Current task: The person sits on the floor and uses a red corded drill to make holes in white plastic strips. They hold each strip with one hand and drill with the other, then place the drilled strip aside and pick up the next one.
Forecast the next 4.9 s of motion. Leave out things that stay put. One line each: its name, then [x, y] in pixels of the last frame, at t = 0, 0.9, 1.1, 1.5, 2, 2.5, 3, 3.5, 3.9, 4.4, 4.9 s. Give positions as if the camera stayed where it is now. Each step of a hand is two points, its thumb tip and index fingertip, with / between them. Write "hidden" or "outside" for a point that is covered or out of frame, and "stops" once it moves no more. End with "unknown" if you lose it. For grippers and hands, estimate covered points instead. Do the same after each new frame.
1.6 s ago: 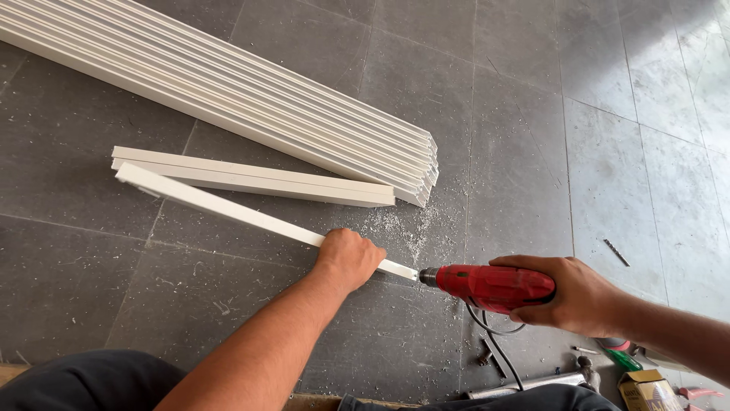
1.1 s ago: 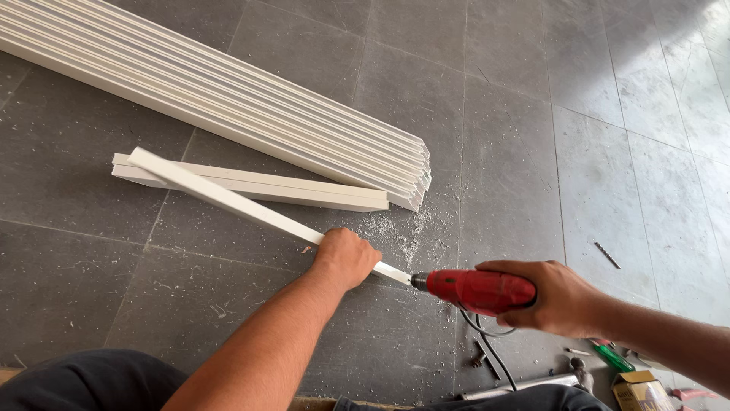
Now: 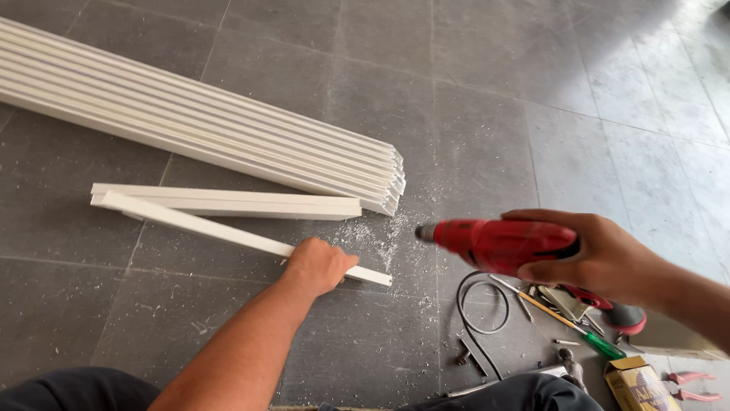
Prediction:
red corded drill: [502, 245] [485, 274] [485, 270] [486, 270] [476, 267] [480, 274] [465, 287] [467, 287] [466, 287] [444, 268] [433, 276]
white plastic strip: [245, 239] [234, 175] [224, 237] [241, 285] [239, 281] [247, 280] [250, 280] [251, 281] [250, 281] [244, 277] [238, 271]
left hand: [339, 272]/[339, 265] [249, 202]/[221, 188] [231, 220]/[182, 234] [234, 267]/[165, 283] [324, 293]/[322, 271] [333, 288]/[333, 270] [338, 291]/[342, 274] [337, 292]/[342, 275] [338, 292]/[342, 274] [336, 288]/[341, 267] [335, 288]/[338, 264]
right hand: [518, 279]/[502, 224] [501, 267]/[487, 260] [502, 266]/[487, 259] [502, 266]/[489, 260] [495, 272]/[474, 265] [488, 291]/[482, 269] [470, 304]/[470, 265] [467, 303]/[470, 266] [466, 298]/[469, 269] [404, 247]/[422, 249] [401, 272]/[423, 268]

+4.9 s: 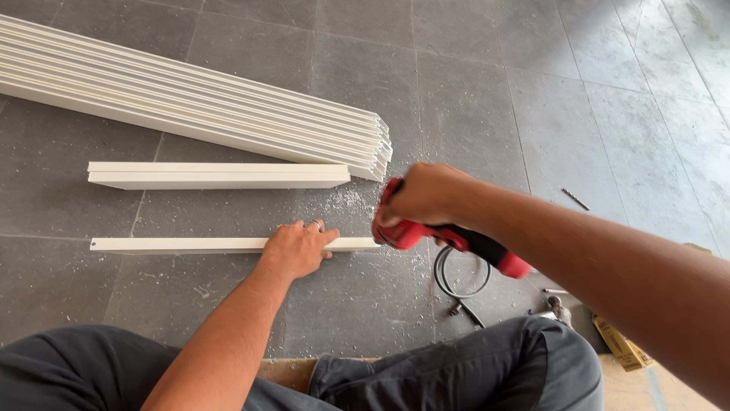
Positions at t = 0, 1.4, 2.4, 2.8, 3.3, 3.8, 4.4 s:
red corded drill: [420, 226] [447, 249] [447, 246] [445, 245] [443, 244] [443, 243] [435, 240]
white plastic strip: [236, 244] [241, 240] [240, 237] [242, 236] [242, 234] stops
left hand: [331, 256]/[333, 234] [333, 255]/[338, 250] stops
right hand: [389, 223]/[411, 220] [460, 276]/[450, 229] [459, 274]/[446, 229] [460, 273]/[446, 228] [460, 271]/[444, 228] [458, 272]/[443, 227] [449, 268]/[434, 221]

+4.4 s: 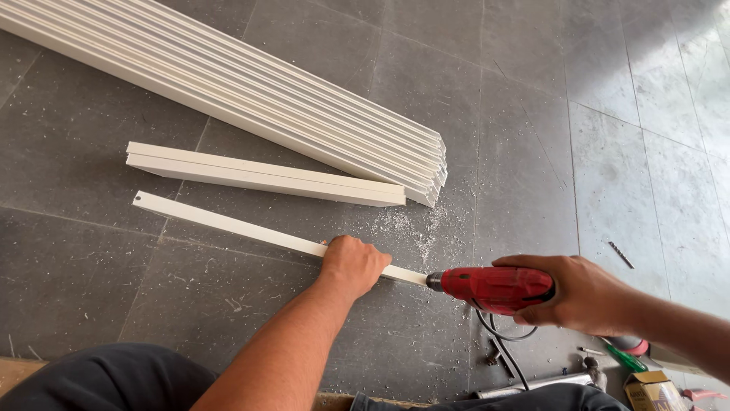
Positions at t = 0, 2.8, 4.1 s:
white plastic strip: [282, 240] outside outside
white plastic strip: [265, 180] [280, 180] [300, 262]
left hand: [366, 266]/[371, 264] [151, 177]/[147, 149] [368, 277]/[392, 259]

